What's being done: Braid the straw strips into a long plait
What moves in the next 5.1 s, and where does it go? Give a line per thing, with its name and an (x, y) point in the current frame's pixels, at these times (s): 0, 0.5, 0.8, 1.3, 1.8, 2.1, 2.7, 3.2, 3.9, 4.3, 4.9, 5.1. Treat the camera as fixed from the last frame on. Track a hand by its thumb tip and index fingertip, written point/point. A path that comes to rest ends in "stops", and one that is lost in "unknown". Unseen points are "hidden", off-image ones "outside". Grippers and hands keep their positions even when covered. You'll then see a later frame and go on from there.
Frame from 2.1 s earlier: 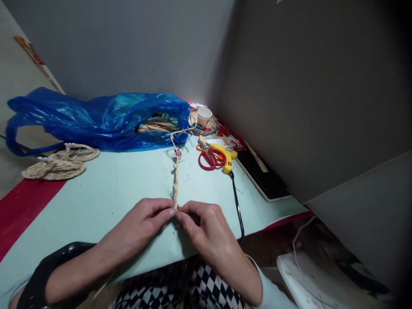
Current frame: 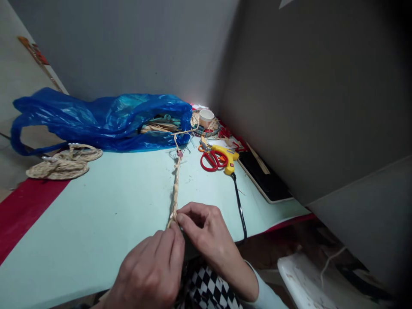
left hand: (170, 244)/(180, 228) (180, 221)/(178, 207) (177, 215)/(179, 213) (182, 216)/(175, 227) (184, 221)/(172, 232) (180, 223)/(175, 229) (172, 225)/(169, 240) (168, 253)/(178, 238) (184, 218)/(183, 227) (182, 218)/(180, 233) (179, 226)/(176, 222) (176, 223)/(173, 218)
right hand: (177, 216)/(173, 229) (177, 215)/(174, 226) (180, 218)/(176, 230) (181, 222)/(177, 234) (186, 239)/(174, 247) (177, 244)/(172, 243) (174, 218)/(166, 229) (171, 222)/(164, 236) (181, 225)/(166, 236) (182, 248)/(170, 240) (170, 219)/(166, 228) (169, 221)/(165, 225)

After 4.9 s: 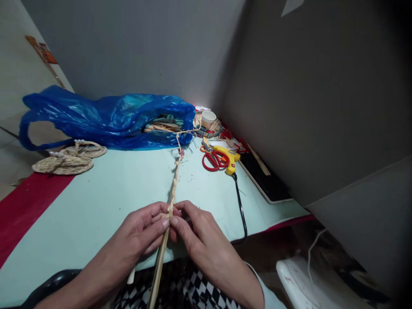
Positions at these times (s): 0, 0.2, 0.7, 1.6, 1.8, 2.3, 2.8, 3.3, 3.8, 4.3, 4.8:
left hand: (182, 221)/(178, 218) (178, 218)/(175, 214) (162, 245)/(177, 239) (181, 222)/(183, 228) (182, 223)/(182, 233) (180, 222)/(181, 231) (177, 226)/(175, 222) (166, 238)/(171, 239) unknown
right hand: (173, 215)/(169, 224) (172, 217)/(167, 221) (174, 219)/(168, 230) (180, 227)/(174, 239) (187, 229)/(182, 245) (183, 242)/(175, 230) (172, 222)/(165, 226) (171, 224)/(171, 233) (173, 225)/(175, 231) (183, 231)/(176, 244) (175, 252)/(163, 247)

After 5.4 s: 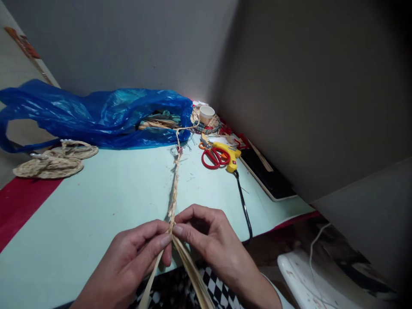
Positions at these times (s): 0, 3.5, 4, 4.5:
braided straw plait: (176, 183) hidden hidden (203, 64)
right hand: (171, 227)/(170, 231) (179, 150)/(177, 150) (173, 151)/(174, 145) (174, 151)/(174, 145)

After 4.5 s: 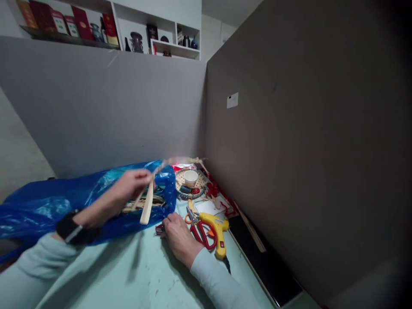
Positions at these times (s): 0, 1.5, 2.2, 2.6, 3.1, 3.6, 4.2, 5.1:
braided straw plait: (175, 160) (185, 207) (188, 203) (187, 198) (188, 199) (192, 174) (151, 168) (157, 188)
left hand: (155, 171)/(155, 175) (159, 232)/(157, 226) (160, 236)/(160, 229) (156, 241)/(152, 254) (156, 246)/(155, 261) (156, 245)/(158, 259) (155, 246)/(161, 257) (164, 253)/(163, 255)
right hand: (158, 234)/(159, 224) (157, 235)/(159, 225) (158, 235)/(159, 225) (163, 236)/(160, 236) (174, 215)/(170, 208) (187, 147)/(185, 149) (141, 132)/(144, 135) (161, 249)/(157, 263)

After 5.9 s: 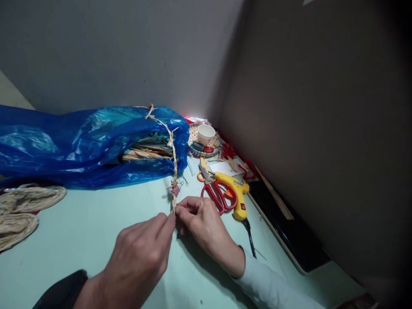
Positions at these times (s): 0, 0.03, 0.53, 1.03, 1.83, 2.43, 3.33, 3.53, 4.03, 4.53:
braided straw plait: (173, 142) (173, 142) (174, 144) (176, 146) stops
left hand: (169, 229)/(178, 229) (169, 233)/(180, 230) (177, 210)/(175, 214) (182, 214)/(175, 218) (180, 211)/(172, 221) (182, 217)/(176, 219) (175, 241)/(180, 246) (175, 216)/(173, 226) (181, 208)/(173, 216) (182, 211)/(170, 222)
right hand: (177, 209)/(173, 220) (177, 209)/(173, 221) (177, 212)/(170, 218) (180, 215)/(176, 228) (177, 243)/(169, 241) (176, 210)/(172, 222) (176, 217)/(170, 224) (174, 214)/(171, 222) (178, 217)/(172, 228) (179, 233)/(173, 237)

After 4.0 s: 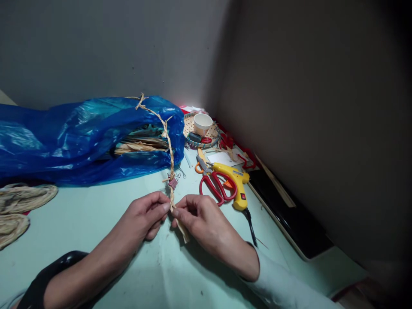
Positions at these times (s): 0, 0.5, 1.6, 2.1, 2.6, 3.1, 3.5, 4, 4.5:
single flat straw strip: (277, 184) (277, 184) (277, 184) (277, 184) (277, 184) (277, 184) (277, 184) (268, 164) (266, 206)
left hand: (177, 201)/(170, 210) (178, 204)/(167, 215) (175, 210)/(167, 200) (171, 225)/(176, 234) (169, 204)/(168, 208) (178, 210)/(168, 218) unknown
right hand: (175, 210)/(169, 221) (176, 226)/(170, 230) (170, 207)/(172, 221) (175, 210)/(174, 220) (172, 206)/(172, 217) (178, 215)/(177, 225) (176, 223)/(177, 221) (274, 170)/(273, 171) (251, 177)/(245, 179)

